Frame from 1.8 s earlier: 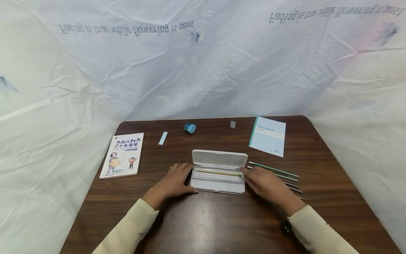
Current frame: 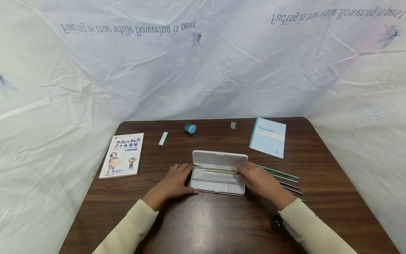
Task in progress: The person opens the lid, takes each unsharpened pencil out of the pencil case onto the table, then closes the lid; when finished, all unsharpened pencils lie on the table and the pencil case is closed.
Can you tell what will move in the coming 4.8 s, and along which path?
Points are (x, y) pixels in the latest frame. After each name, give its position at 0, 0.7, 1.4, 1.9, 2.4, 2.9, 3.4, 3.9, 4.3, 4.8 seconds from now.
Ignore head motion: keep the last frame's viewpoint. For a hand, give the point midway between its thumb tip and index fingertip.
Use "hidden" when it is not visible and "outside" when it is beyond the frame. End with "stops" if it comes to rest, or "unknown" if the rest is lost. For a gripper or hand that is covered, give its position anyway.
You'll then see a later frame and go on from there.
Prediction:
yellow pencil: (227, 172) (271, 183) (275, 189) hidden hidden hidden hidden hidden (275, 191) (275, 191)
dark green pencil: hidden hidden hidden hidden (218, 180) (219, 179) (219, 178) (223, 174) (267, 175) (273, 172)
right hand: (238, 172) (285, 183) (290, 191) (256, 180) (234, 175) (232, 176) (230, 176) (236, 172) (276, 176) (291, 176)

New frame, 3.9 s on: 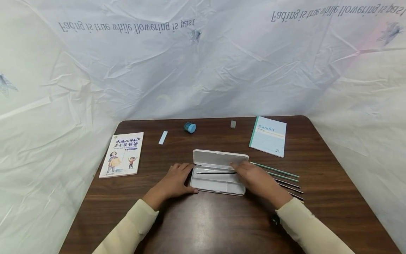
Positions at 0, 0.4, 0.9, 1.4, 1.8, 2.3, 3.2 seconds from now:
dark green pencil: (223, 173) (267, 174) (274, 172) (270, 171) stops
right hand: (236, 171) (276, 175) (291, 174) (287, 172) (263, 156) (232, 141) unknown

